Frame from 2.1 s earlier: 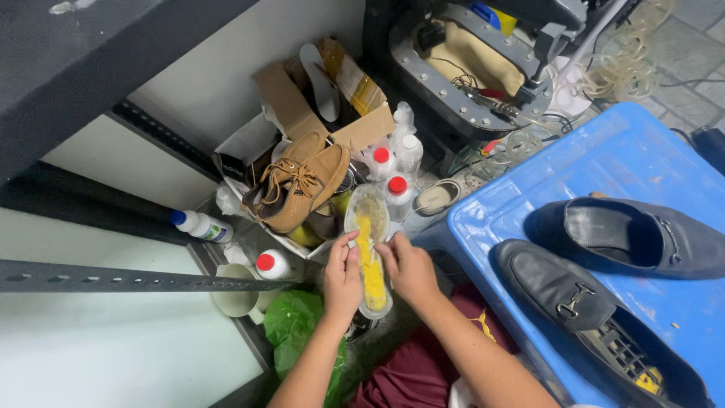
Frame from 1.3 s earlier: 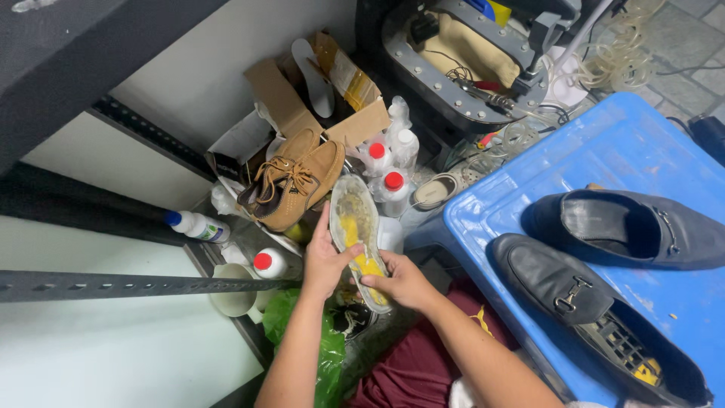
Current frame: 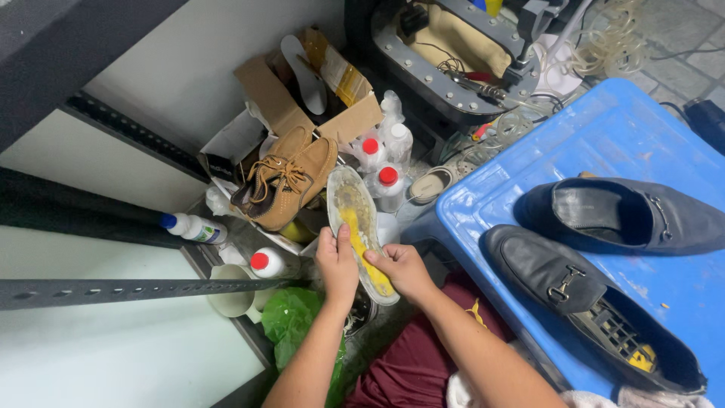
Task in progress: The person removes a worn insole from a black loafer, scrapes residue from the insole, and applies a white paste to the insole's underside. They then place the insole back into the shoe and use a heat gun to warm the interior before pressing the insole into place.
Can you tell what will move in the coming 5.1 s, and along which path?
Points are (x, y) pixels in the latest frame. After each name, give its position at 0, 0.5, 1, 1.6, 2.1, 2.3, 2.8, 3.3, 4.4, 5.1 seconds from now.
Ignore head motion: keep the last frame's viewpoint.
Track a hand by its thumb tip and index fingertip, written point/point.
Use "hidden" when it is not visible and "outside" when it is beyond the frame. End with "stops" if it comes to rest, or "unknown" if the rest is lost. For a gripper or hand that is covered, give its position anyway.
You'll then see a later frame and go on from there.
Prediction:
worn grey and yellow insole: (359, 235) (357, 229) (360, 229) (353, 226) (358, 219) (348, 233) (360, 219) (382, 261) (362, 240) (375, 216)
left hand: (344, 228)/(347, 239) (344, 222)/(346, 232) (349, 223)/(350, 232) (369, 248)/(339, 224) (397, 254)/(356, 225) (330, 213)/(304, 196) (393, 264)/(367, 229) (378, 250)/(354, 225) (327, 182)/(328, 180) (430, 272)/(382, 232)
right hand: (368, 259)/(369, 265) (372, 258)/(370, 264) (374, 262)/(374, 261) (397, 234)/(371, 231) (388, 245)/(371, 232) (376, 257)/(354, 246) (388, 242)/(372, 227) (386, 244)/(362, 244) (388, 249)/(367, 234) (405, 235)/(384, 224)

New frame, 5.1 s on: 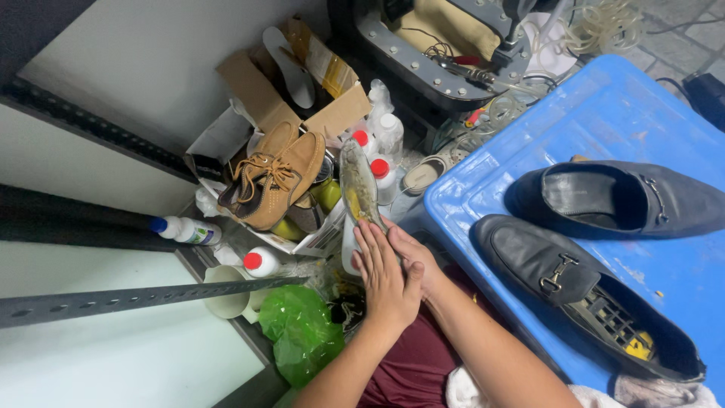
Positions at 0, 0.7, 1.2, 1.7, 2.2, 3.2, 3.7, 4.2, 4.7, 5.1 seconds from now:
worn grey and yellow insole: (365, 210) (358, 223) (372, 205) (350, 229) (383, 240) stops
left hand: (420, 264)/(372, 226) (325, 183)/(297, 166) (411, 253)/(369, 214) (307, 181)/(303, 170) (389, 259)/(379, 203) (374, 233)/(370, 232) (368, 231)/(363, 227) (361, 222)/(363, 217) (369, 233)/(368, 228) (363, 224)/(361, 224)
right hand: (395, 228)/(376, 217) (380, 240)/(359, 230) (396, 231)/(378, 217) (371, 252)/(356, 244) (396, 229)/(376, 224) (396, 229)/(372, 230) (394, 228)/(372, 227) (397, 224)/(372, 225) (394, 229)/(372, 232) (392, 230)/(371, 231)

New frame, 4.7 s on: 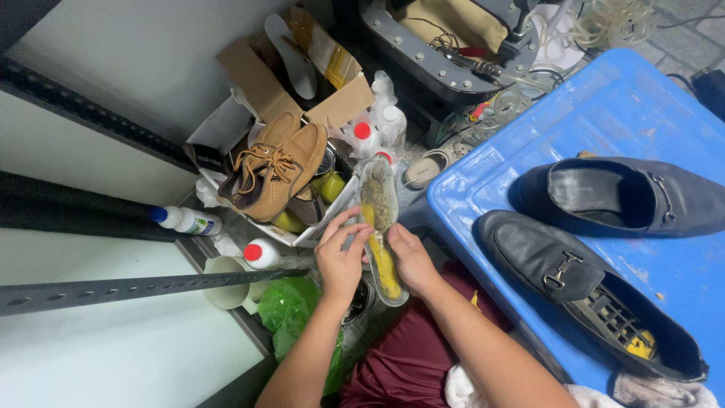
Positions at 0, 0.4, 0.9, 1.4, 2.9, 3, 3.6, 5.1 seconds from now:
worn grey and yellow insole: (381, 231) (380, 234) (378, 234) (378, 231) (389, 211) (401, 199) (543, 290) (568, 276)
left hand: (368, 232)/(367, 227) (362, 223)/(360, 223) (351, 219)/(362, 213) (308, 206)/(317, 208) (351, 227)/(356, 213) (378, 247)/(373, 223) (446, 245)/(457, 242) (347, 189)/(350, 187)
right hand: (393, 227)/(371, 230) (391, 229)/(370, 230) (391, 228)/(367, 231) (397, 224)/(369, 227) (389, 228)/(388, 215) (401, 218)/(396, 211) (632, 336)/(647, 303) (667, 385)/(628, 303)

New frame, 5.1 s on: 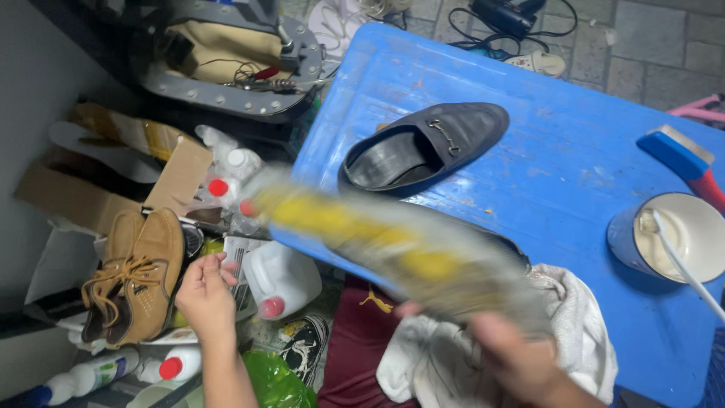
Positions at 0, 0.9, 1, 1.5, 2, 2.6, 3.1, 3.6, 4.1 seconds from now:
worn grey and yellow insole: (397, 249) (559, 174) stops
black loafer with exposed grid footbed: (481, 232) (439, 243) (449, 259) (469, 280) (471, 269) (470, 265) (475, 261) (436, 253) (428, 242)
left hand: (216, 252)/(221, 246) (402, 276)/(408, 191) (403, 281)/(402, 192) (415, 304)/(428, 215) (435, 304)/(443, 253) (424, 299)/(439, 250) (422, 305)/(430, 202) (399, 296)/(400, 206) (410, 289)/(408, 207)
right hand: (485, 316)/(443, 252) (538, 278)/(574, 218) (513, 298)/(542, 222) (487, 297)/(470, 245) (491, 241)/(456, 222) (486, 268)/(462, 240) (497, 288)/(476, 230) (507, 279)/(515, 202) (510, 294)/(527, 283)

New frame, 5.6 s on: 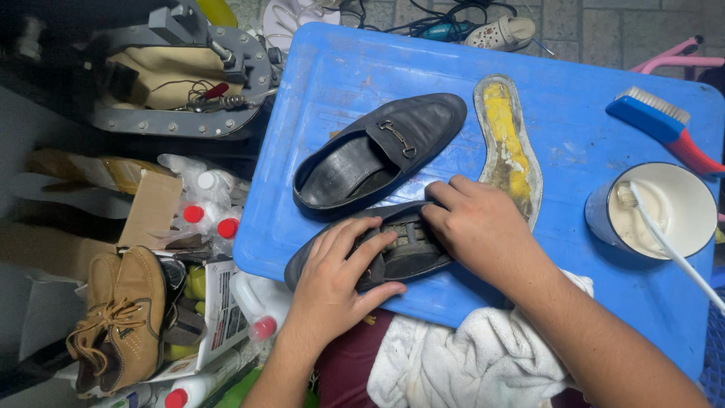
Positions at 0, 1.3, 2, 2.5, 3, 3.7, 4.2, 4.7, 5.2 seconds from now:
worn grey and yellow insole: (509, 156) (499, 172) (534, 135) (521, 175) (470, 222) (493, 205) (478, 209) (488, 211) (481, 217)
black loafer with exposed grid footbed: (379, 246) (377, 249) (377, 249) (369, 209) (376, 199) stops
black loafer with grey lining: (378, 152) (375, 146) (386, 140) (384, 132) stops
left hand: (404, 291)/(390, 234) (342, 198)/(341, 175) (338, 209)/(298, 156) (368, 246)/(370, 165) (386, 236)/(391, 222) (383, 264)/(378, 241) (344, 248)/(334, 225) (460, 237)/(454, 225) (461, 247)/(460, 223)
right hand: (437, 229)/(434, 218) (469, 192)/(525, 123) (545, 130)/(545, 113) (542, 158)/(529, 144) (492, 218)/(483, 189) (524, 207)/(517, 180) (511, 213)/(505, 183) (475, 241)/(480, 200) (464, 254)/(475, 207)

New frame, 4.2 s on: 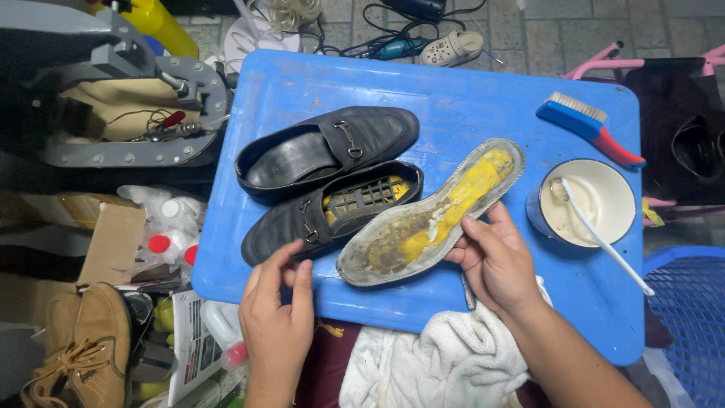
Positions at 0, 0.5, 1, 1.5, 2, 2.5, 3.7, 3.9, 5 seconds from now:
worn grey and yellow insole: (433, 220) (434, 222) (428, 228) (423, 238) (418, 255) stops
left hand: (309, 266)/(299, 243) (420, 249)/(413, 237) (423, 258)/(419, 234) (422, 265)/(418, 249) (400, 262)/(395, 248) (404, 264)/(406, 249) (399, 263)/(400, 256) (399, 262)/(399, 255) (411, 266)/(407, 256)
right hand: (471, 222)/(464, 194) (439, 251)/(444, 211) (430, 264)/(438, 218) (433, 279)/(439, 247) (426, 269)/(420, 255) (432, 267)/(421, 251) (430, 263)/(428, 256) (430, 261)/(433, 256) (434, 266)/(438, 261)

